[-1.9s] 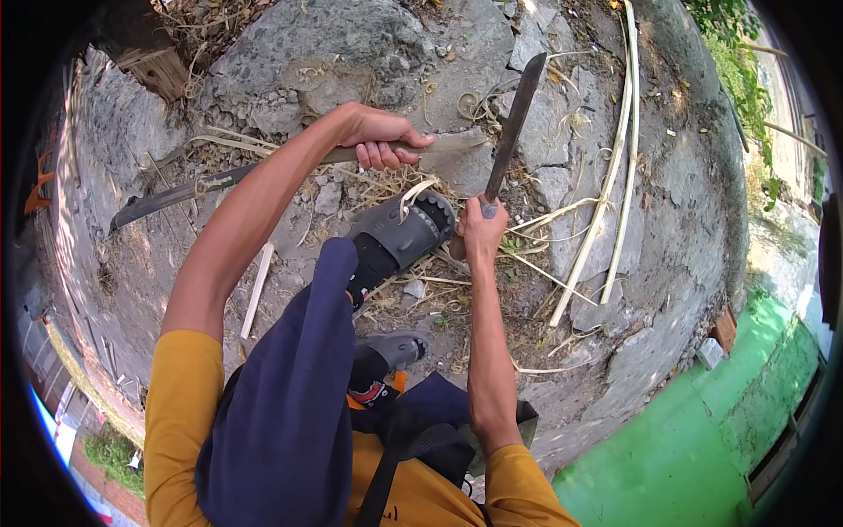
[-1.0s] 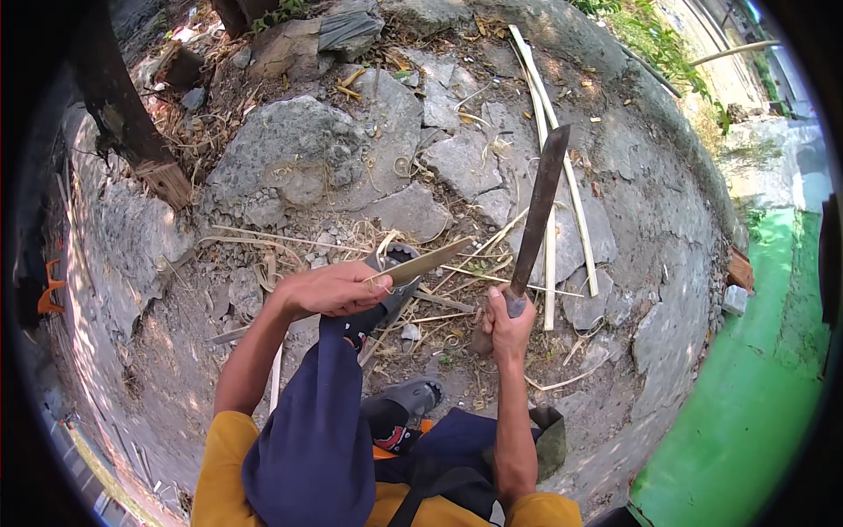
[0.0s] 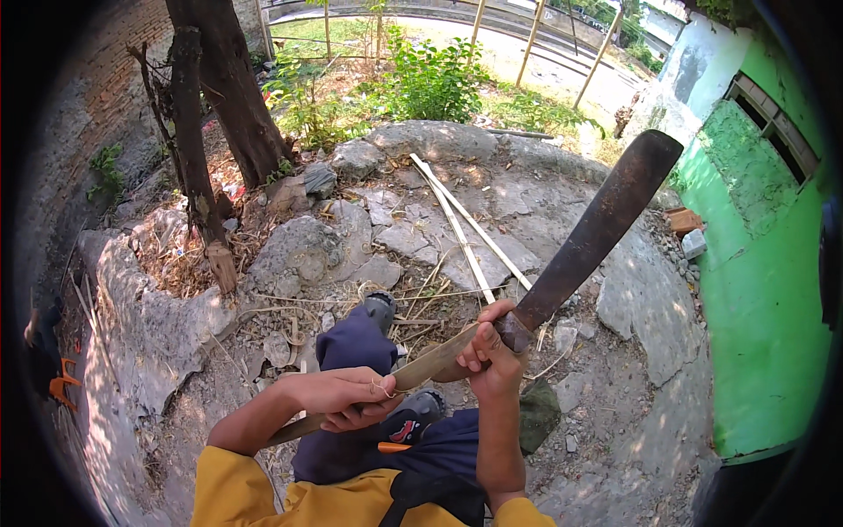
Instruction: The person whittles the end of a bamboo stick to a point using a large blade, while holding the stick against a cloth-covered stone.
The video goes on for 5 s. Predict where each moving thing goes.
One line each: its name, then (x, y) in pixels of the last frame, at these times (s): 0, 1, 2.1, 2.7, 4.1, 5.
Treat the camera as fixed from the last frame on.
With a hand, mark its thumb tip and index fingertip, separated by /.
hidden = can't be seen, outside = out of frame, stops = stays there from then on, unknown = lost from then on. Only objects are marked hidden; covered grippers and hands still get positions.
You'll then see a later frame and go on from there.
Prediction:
large dark machete: (584, 253) (568, 297) (420, 271) (411, 263) (406, 258) (405, 252)
pointed bamboo stick: (395, 381) (390, 416) (377, 278) (327, 309) (320, 292) (322, 295)
left hand: (391, 378)/(366, 410) (424, 398)/(414, 410) (386, 271)/(379, 282) (386, 267)/(372, 278) (376, 264)/(369, 270) (378, 264)/(371, 274)
right hand: (486, 322)/(483, 312) (522, 369)/(514, 345) (416, 298)/(420, 295) (410, 283)/(409, 287) (407, 276)/(402, 284) (406, 269)/(402, 277)

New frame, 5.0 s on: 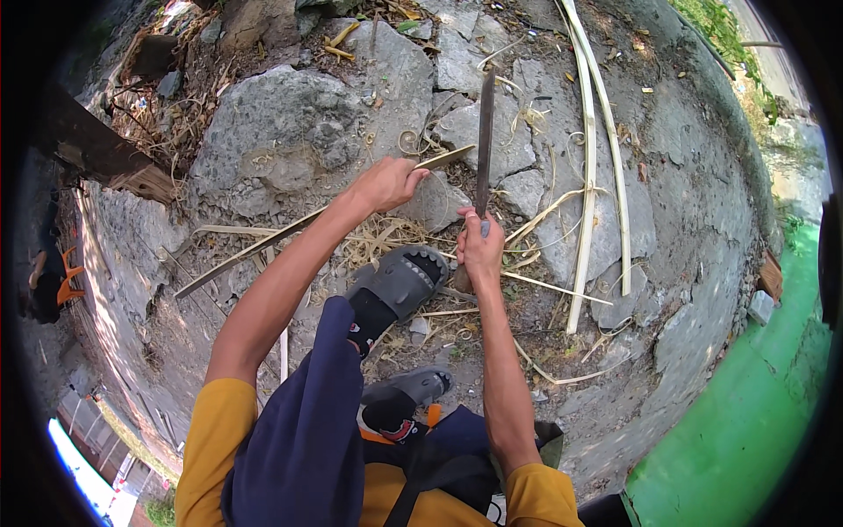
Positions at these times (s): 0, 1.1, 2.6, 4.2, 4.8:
pointed bamboo stick: (310, 219) (307, 221) (271, 233) (280, 215) (282, 216)

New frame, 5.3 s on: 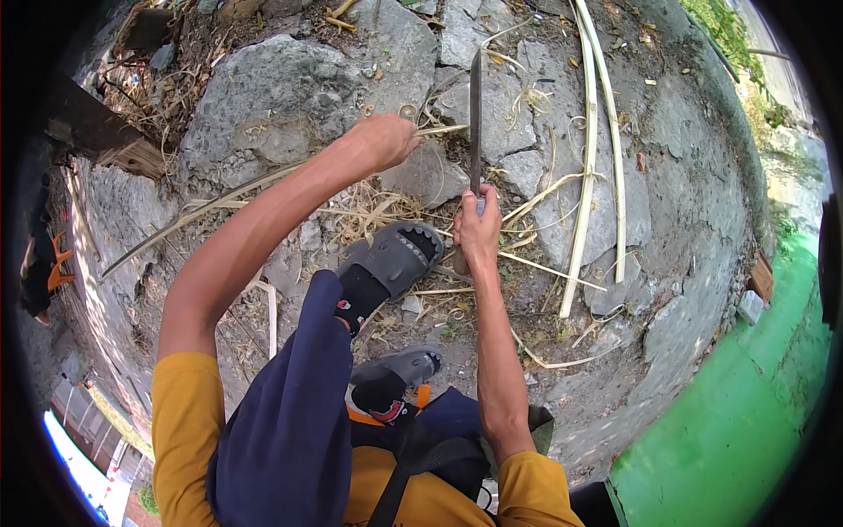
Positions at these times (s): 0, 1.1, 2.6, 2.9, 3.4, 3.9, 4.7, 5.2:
large dark machete: (476, 141) (486, 140) (480, 150) (479, 148) (482, 153) (491, 148) (482, 137) (474, 137)
pointed bamboo stick: (270, 178) (263, 167) (266, 163) (265, 164) (318, 211) (447, 134) (239, 142) (219, 119)
left hand: (423, 137)/(401, 137) (429, 128)/(394, 143) (433, 126)/(395, 141) (434, 126)/(395, 143) (429, 156)/(403, 156) (445, 138)/(418, 157) (440, 118)/(427, 115) (428, 115)/(418, 117)
right hand: (468, 189)/(469, 191) (470, 195)/(475, 195) (467, 196)/(479, 195) (465, 196)/(478, 194) (467, 197)/(468, 195) (464, 208)/(467, 215) (456, 187)/(457, 200) (448, 191)/(449, 203)

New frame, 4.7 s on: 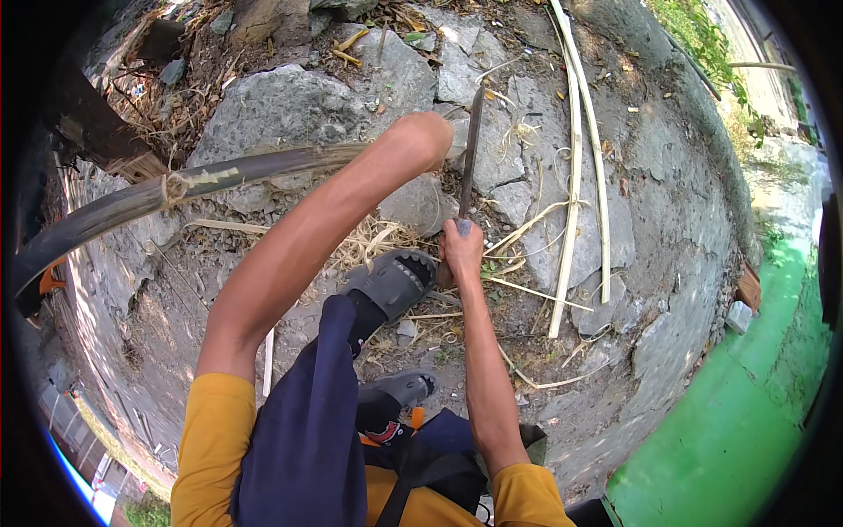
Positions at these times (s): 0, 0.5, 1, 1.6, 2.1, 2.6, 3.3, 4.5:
large dark machete: (469, 169) (462, 170) (461, 161) (467, 154) (472, 154) (464, 155) (469, 152) (470, 142)
pointed bamboo stick: (244, 169) (226, 145) (222, 150) (231, 168) (230, 189) (240, 203) (270, 281) (285, 284)
left hand: (431, 153)/(419, 150) (421, 150)/(411, 151) (428, 150)/(422, 149) (425, 154)/(419, 154) (427, 160)/(422, 161) (423, 165)/(422, 165) (431, 182)/(430, 179) (424, 185)/(424, 184)
right hand: (445, 217)/(446, 229) (438, 221)/(439, 232) (436, 216)/(437, 225) (441, 217)/(445, 227) (440, 214)/(441, 223) (440, 210)/(442, 220) (446, 207)/(449, 217) (445, 199)/(448, 207)

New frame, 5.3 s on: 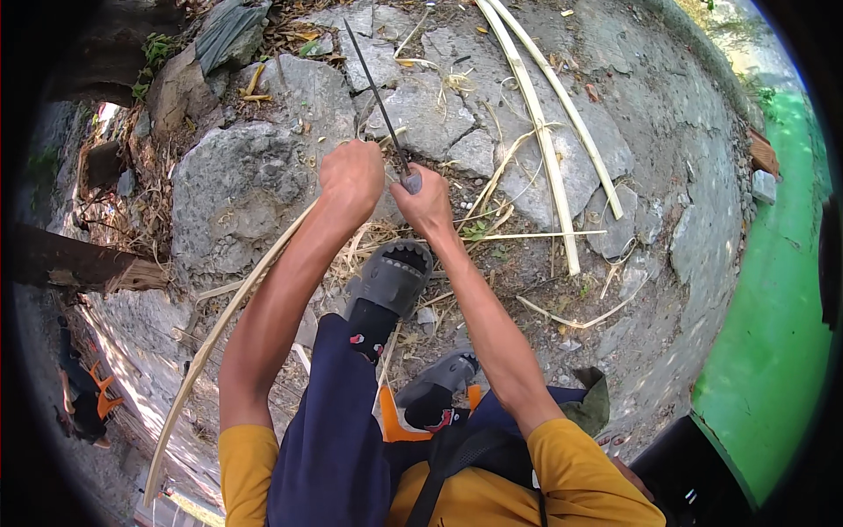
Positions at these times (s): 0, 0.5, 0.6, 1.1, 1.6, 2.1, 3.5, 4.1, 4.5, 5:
large dark machete: (383, 111) (371, 119) (381, 119) (383, 116) (381, 111) (365, 118) (390, 111) (397, 109) (388, 108) (395, 106)
pointed bamboo stick: (245, 287) (241, 265) (238, 268) (247, 271) (246, 267) (242, 275) (292, 322) (286, 316) (283, 322) (273, 314)
left hand: (363, 165)/(357, 168) (362, 157)/(347, 163) (361, 156)/(345, 162) (363, 156)/(345, 163) (358, 159)/(348, 163) (351, 161)/(343, 166) (367, 176)/(359, 172) (375, 178)/(373, 177) (373, 182)/(372, 178) (376, 175)/(375, 173)
right hand: (393, 180)/(403, 182) (389, 182)/(399, 185) (393, 181)/(402, 186) (394, 183)/(404, 187) (390, 173)/(397, 177) (390, 177)/(397, 181) (397, 170)/(410, 178) (397, 167)/(406, 176) stops

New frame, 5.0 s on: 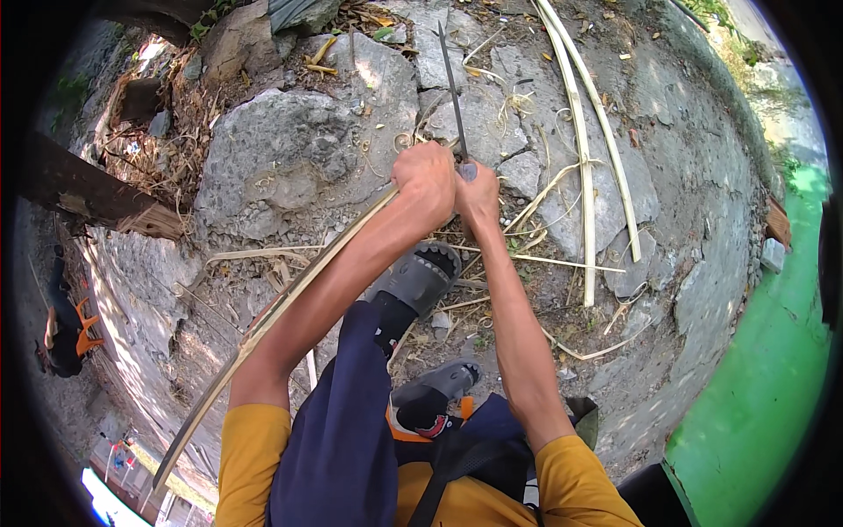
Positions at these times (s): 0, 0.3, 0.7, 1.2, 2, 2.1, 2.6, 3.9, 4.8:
large dark machete: (457, 112) (456, 112) (449, 120) (456, 123) (450, 121) (445, 118) (444, 116) (467, 128) (444, 118)
pointed bamboo stick: (292, 291) (284, 296) (270, 275) (275, 262) (270, 238) (268, 233) (275, 241) (318, 289) (303, 286)
left hand: (427, 175)/(425, 173) (427, 171)/(424, 170) (419, 162)/(415, 164) (418, 155)/(412, 159) (411, 150)/(403, 152) (411, 148)/(404, 151) (412, 151)/(405, 154) (417, 173)/(412, 165) (417, 169)/(413, 167)
right hand: (448, 168)/(456, 177) (449, 169)/(456, 179) (446, 174)/(453, 182) (448, 176)/(453, 184) (449, 176)/(453, 185) (447, 179)/(451, 188) (448, 179)/(451, 186) (461, 196)/(468, 202) (448, 173)/(455, 180)

